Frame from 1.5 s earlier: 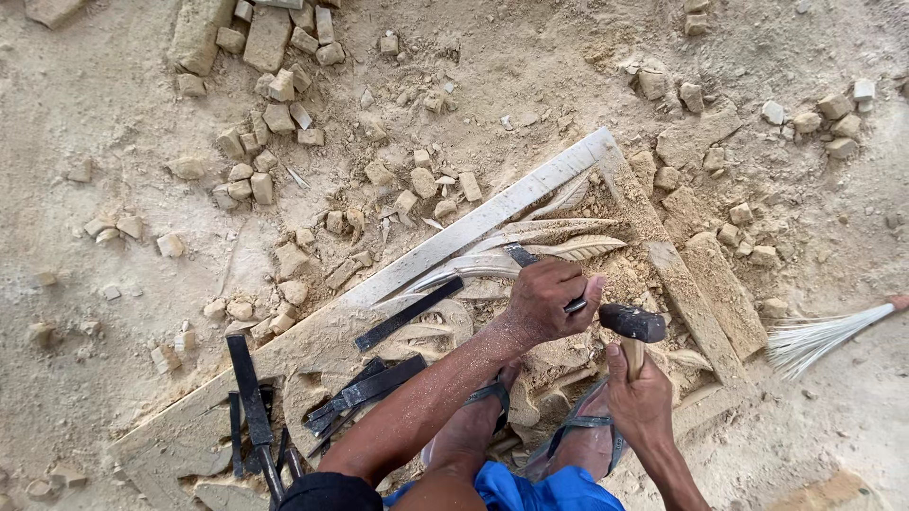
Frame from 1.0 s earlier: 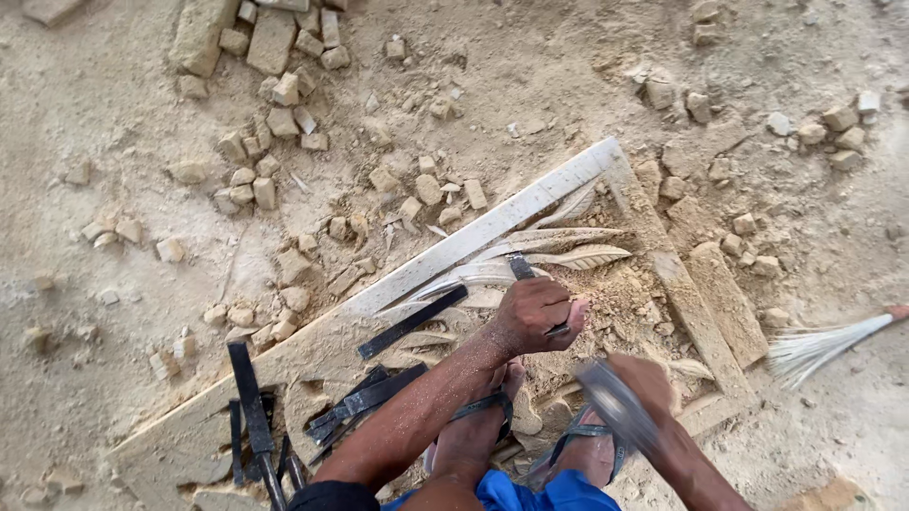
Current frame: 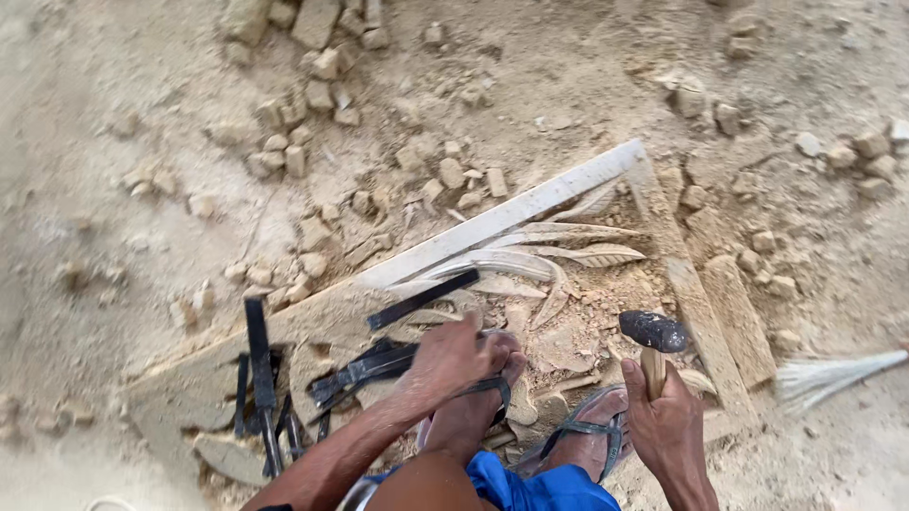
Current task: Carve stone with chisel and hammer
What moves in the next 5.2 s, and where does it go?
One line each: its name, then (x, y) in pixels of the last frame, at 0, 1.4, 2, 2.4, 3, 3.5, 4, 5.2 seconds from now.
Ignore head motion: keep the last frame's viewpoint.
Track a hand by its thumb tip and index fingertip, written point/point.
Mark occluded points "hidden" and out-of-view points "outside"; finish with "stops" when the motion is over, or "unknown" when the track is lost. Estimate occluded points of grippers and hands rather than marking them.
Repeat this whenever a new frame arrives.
hammer with wooden handle: (653, 341) (620, 354) (635, 367) (626, 351) (635, 344) (639, 355) (630, 353) (630, 382)
wide flat steel chisel: hidden (407, 344) (564, 287) (550, 260) (562, 292) (571, 293) (555, 268) (551, 260)
left hand: (499, 337)/(473, 332) (417, 310)/(414, 307) (625, 311)/(593, 318) (607, 285)/(584, 291) (620, 320)/(590, 317) (630, 318)/(594, 321) (602, 277)/(572, 295) (592, 261)/(568, 280)
right hand: (625, 364)/(634, 393) (600, 378)/(596, 404) (607, 381)/(608, 413) (600, 366)/(603, 396) (604, 361)/(609, 389) (607, 366)/(619, 401) (601, 366)/(602, 395) (603, 380)/(610, 364)

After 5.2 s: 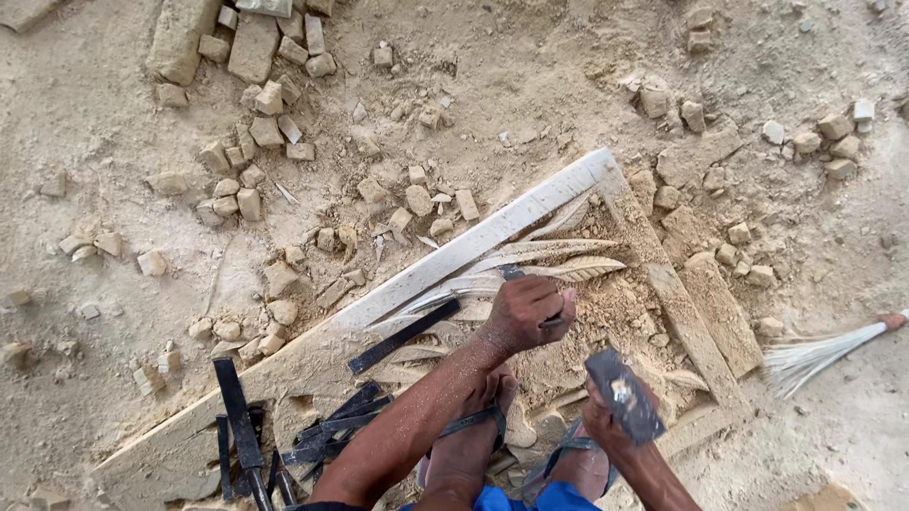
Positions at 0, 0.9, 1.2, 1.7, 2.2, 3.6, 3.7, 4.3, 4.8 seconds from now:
hammer with wooden handle: (623, 397) (573, 358) (603, 356) (578, 372) (549, 342) (626, 352) (609, 354) (611, 355) (638, 375)
wide flat steel chisel: (530, 295) (527, 298) (555, 304) (537, 298) (519, 292) (380, 404) (361, 407) hidden hidden
left hand: (573, 293)/(550, 315) (567, 295)/(545, 318) (607, 321)/(594, 323) (572, 300)/(559, 316) (554, 295)/(539, 313) (448, 395)/(419, 394) (431, 404)/(404, 406) (419, 361)/(417, 346) (442, 322)/(436, 311)
right hand: (596, 396)/(602, 382) (571, 359)/(571, 371) (594, 374)/(605, 398) (572, 373)/(571, 371) (563, 364)/(569, 365) (604, 377)/(627, 417) (593, 382)/(601, 407) (586, 376)/(605, 413) (608, 391)/(623, 426)

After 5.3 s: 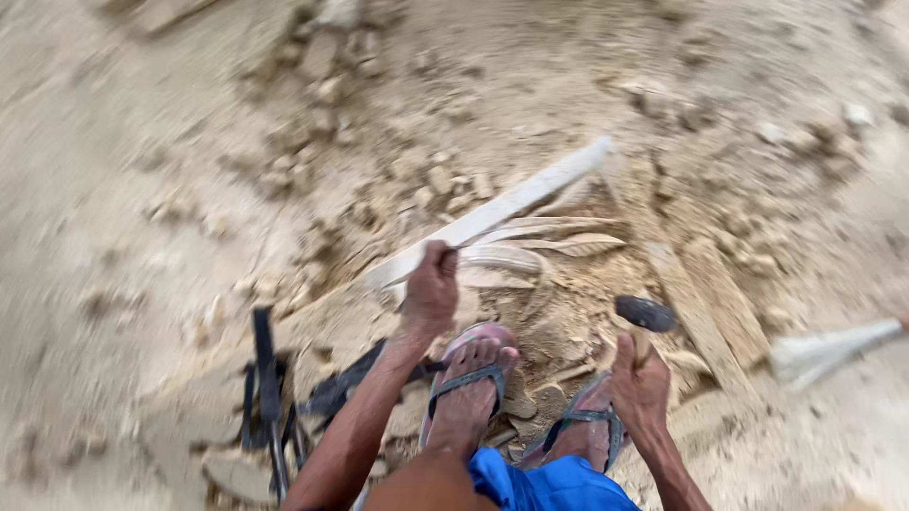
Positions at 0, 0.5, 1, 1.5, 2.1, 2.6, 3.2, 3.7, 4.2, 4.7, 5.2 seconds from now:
hammer with wooden handle: (643, 321) (631, 313) (644, 293) (644, 249) (590, 212) (680, 181) (614, 190) (618, 177) (574, 184) (626, 200) (611, 187)
long black flat chisel: (440, 258) (502, 226) (527, 200) (531, 205) (531, 228) (526, 219) (520, 204) (522, 209) (520, 218) (531, 221) (524, 213)
left hand: (452, 253)/(451, 253) (520, 194)/(518, 227) (544, 166)/(550, 215) (565, 192)/(560, 208) (563, 227)/(552, 250) (558, 210)/(552, 235) (561, 192)/(540, 219) (554, 205)/(539, 226) (553, 215)/(532, 233) (563, 220)/(552, 243) (561, 209)/(560, 223)
right hand: (624, 338)/(629, 372) (614, 330)/(611, 355) (623, 317)/(623, 341) (642, 268)/(631, 305) (599, 227)/(602, 257) (664, 208)/(659, 250) (618, 211)/(615, 253) (608, 207)/(611, 246) (587, 213)/(589, 245) (628, 225)/(628, 261) (608, 215)/(597, 249)

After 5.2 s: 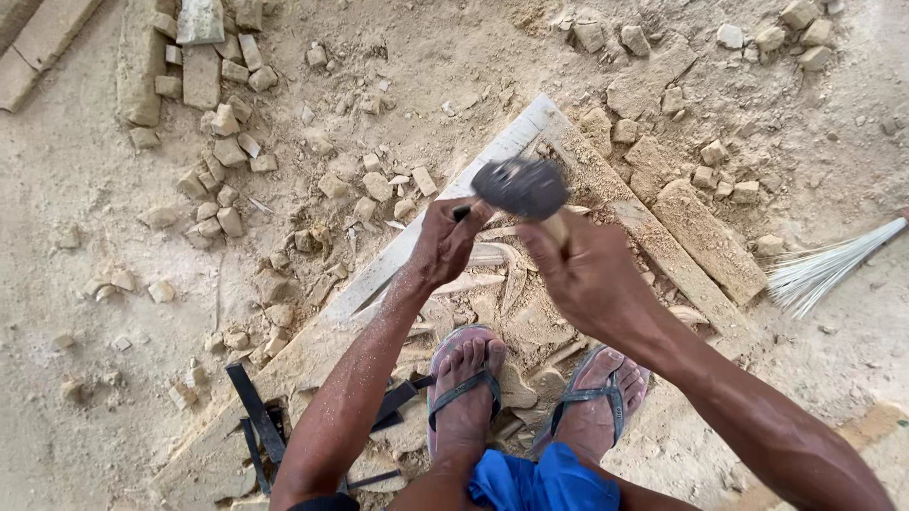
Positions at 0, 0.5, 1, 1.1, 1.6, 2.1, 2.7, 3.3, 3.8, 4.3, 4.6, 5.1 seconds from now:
hammer with wooden handle: (525, 194) (478, 207) (541, 208) (548, 209) (554, 184) (628, 235) (616, 329) (560, 281) (636, 377) (591, 295) (551, 287) (678, 276)
long black flat chisel: (460, 217) (453, 230) (458, 228) (446, 236) (453, 225) (534, 258) (490, 274) (495, 256) (482, 266) (504, 256) (496, 259) (507, 330)
left hand: (493, 208)/(497, 222) (494, 225)/(498, 233) (486, 210)/(479, 246) (479, 217)/(469, 252) (486, 212)/(480, 240) (564, 266)/(550, 288) (521, 274)/(505, 294) (523, 241)/(511, 262) (503, 259)/(494, 285) (531, 250)/(521, 277) (514, 242)/(517, 258) (582, 332)/(519, 373)
right hand: (529, 233)/(531, 266) (498, 239)/(518, 260) (543, 241)/(566, 284) (554, 238)/(568, 278) (562, 216)/(563, 259) (583, 268)/(589, 318) (598, 339)/(590, 350) (554, 308)/(574, 334) (610, 372)/(617, 375) (571, 324)/(589, 354) (547, 313)/(554, 327) (636, 312)/(632, 342)

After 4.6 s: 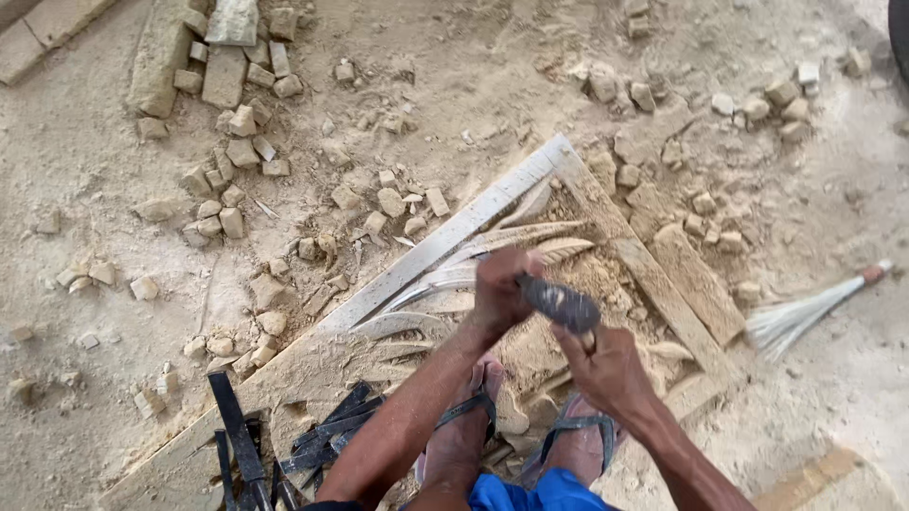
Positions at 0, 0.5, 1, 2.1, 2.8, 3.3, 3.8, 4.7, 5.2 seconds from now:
hammer with wooden handle: (562, 308) (685, 305) (625, 332) (624, 338) (631, 351) (654, 348) (757, 288) (722, 232) (711, 203)
long black flat chisel: (511, 277) (548, 341) (415, 331) (316, 385) stops
narrow dark steel chisel: hidden hidden hidden (343, 444) (343, 409) (381, 322) (587, 253) (594, 225) (592, 229)
left hand: (536, 261)/(536, 277) (644, 347)/(582, 383) (436, 337)/(408, 329) (374, 433)/(371, 419) (379, 411)/(375, 406) (396, 314)/(402, 321) (646, 256)/(641, 247) (650, 209)/(643, 201) (647, 215)/(645, 207)
right hand: (558, 333)/(562, 347) (644, 337)/(639, 366) (602, 359)/(614, 377) (605, 332)/(619, 349) (611, 354)/(612, 372) (630, 361)/(635, 378) (718, 296)/(716, 320) (739, 233)/(695, 256) (726, 206)/(684, 239)

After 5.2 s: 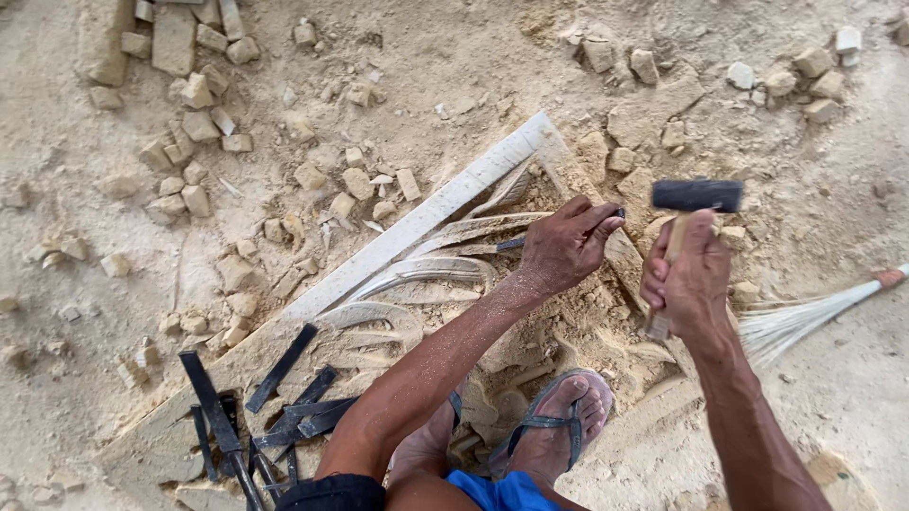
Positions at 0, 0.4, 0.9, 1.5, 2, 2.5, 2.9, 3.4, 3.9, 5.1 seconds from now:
hammer with wooden handle: (695, 207) (666, 209) (653, 220) (653, 213) (639, 216) (617, 207) (642, 198) (673, 211) (614, 196) (631, 215)
narrow dark steel chisel: (560, 230) (554, 229) (550, 233) (545, 227) (538, 229) (523, 226) (519, 223) (520, 235) (509, 221) (496, 231)
left hand: (619, 219)/(621, 208) (606, 216)/(610, 207) (612, 223)/(613, 212) (595, 213)/(598, 203) (584, 206)/(585, 195) (565, 207)/(564, 194) (565, 204)/(565, 194) (569, 232)/(578, 207) (555, 204)/(557, 193) (547, 215)/(549, 203)
right hand: (710, 213)/(662, 245) (678, 210)/(647, 249) (658, 226)/(631, 260) (664, 216)/(632, 253) (652, 218)/(622, 256) (630, 207)/(599, 246) (645, 205)/(611, 236) (684, 218)/(634, 246) (624, 195)/(598, 238) (635, 220)/(588, 248)

